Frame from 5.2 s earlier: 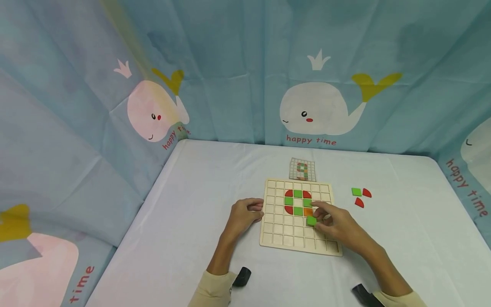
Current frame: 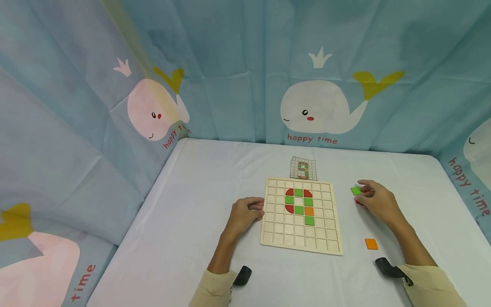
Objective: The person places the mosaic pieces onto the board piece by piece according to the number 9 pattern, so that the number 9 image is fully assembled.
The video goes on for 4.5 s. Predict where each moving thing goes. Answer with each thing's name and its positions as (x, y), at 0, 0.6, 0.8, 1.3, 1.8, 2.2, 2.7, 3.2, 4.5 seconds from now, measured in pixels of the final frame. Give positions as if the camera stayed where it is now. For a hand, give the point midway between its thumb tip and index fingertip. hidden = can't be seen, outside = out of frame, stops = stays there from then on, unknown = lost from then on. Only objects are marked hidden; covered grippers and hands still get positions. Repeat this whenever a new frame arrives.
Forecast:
green square tile: (356, 190) (352, 191) (351, 193) (352, 193) (352, 194) (347, 196) (341, 201) (335, 207) (317, 226)
right hand: (355, 191) (351, 190) (350, 191) (351, 189) (352, 191) (347, 195) (340, 201) (333, 207) (313, 227)

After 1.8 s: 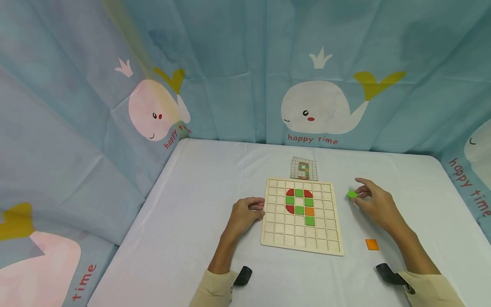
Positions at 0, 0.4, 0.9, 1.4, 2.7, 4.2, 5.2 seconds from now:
green square tile: (352, 194) (348, 196) (342, 201) (335, 207) (317, 226) (310, 231) (311, 231)
right hand: (352, 191) (348, 195) (341, 201) (334, 208) (314, 227) (307, 231) (331, 210)

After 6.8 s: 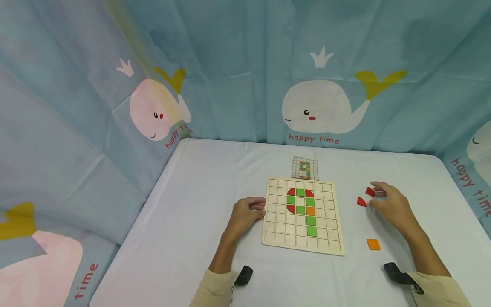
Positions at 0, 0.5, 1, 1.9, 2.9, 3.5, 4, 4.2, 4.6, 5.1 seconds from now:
red quarter-circle tile: (370, 192) (366, 191) (366, 192) (367, 192) (357, 202) (345, 214) (333, 224) (327, 227) (320, 234) (313, 241)
right hand: (369, 193) (366, 190) (364, 191) (365, 190) (355, 199) (345, 211) (330, 221) (324, 225) (316, 231) (308, 240)

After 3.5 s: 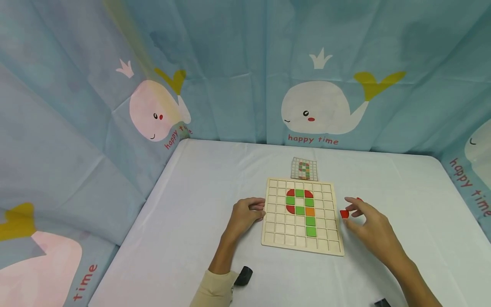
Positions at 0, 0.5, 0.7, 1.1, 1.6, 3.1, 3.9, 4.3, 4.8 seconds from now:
red quarter-circle tile: (344, 214) (332, 224) (327, 227) (319, 234) (313, 241) stops
right hand: (344, 211) (329, 221) (324, 226) (316, 232) (307, 240) (308, 240) (303, 245) (306, 243) (313, 236)

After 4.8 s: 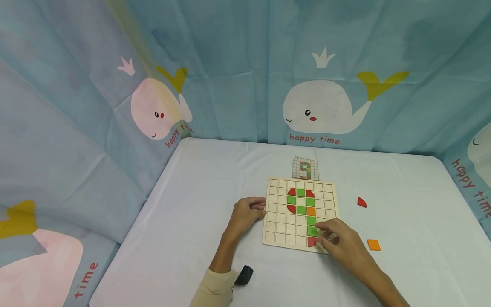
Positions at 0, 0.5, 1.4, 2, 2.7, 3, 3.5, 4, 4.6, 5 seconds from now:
orange square tile: (374, 245) hidden hidden (373, 244) (370, 246) (370, 244) (367, 242) (360, 238) (341, 234) (329, 236)
right hand: (314, 236) (328, 228) (358, 231) (369, 240) (371, 245) (371, 244) (368, 241) (361, 237) (340, 234) (328, 235)

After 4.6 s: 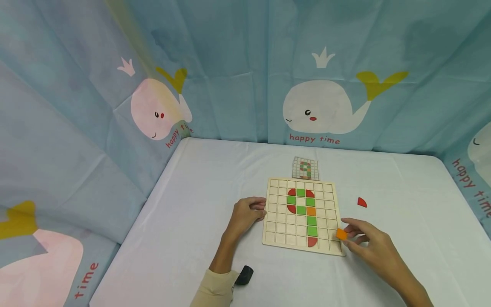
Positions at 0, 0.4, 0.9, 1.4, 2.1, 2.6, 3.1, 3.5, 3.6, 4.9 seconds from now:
orange square tile: (341, 235) (329, 236) (317, 237) (310, 241) (304, 242) stops
right hand: (340, 234) (329, 235) (315, 238) (307, 241) (300, 241) (298, 240) (298, 241) (308, 233) (313, 229) (360, 200)

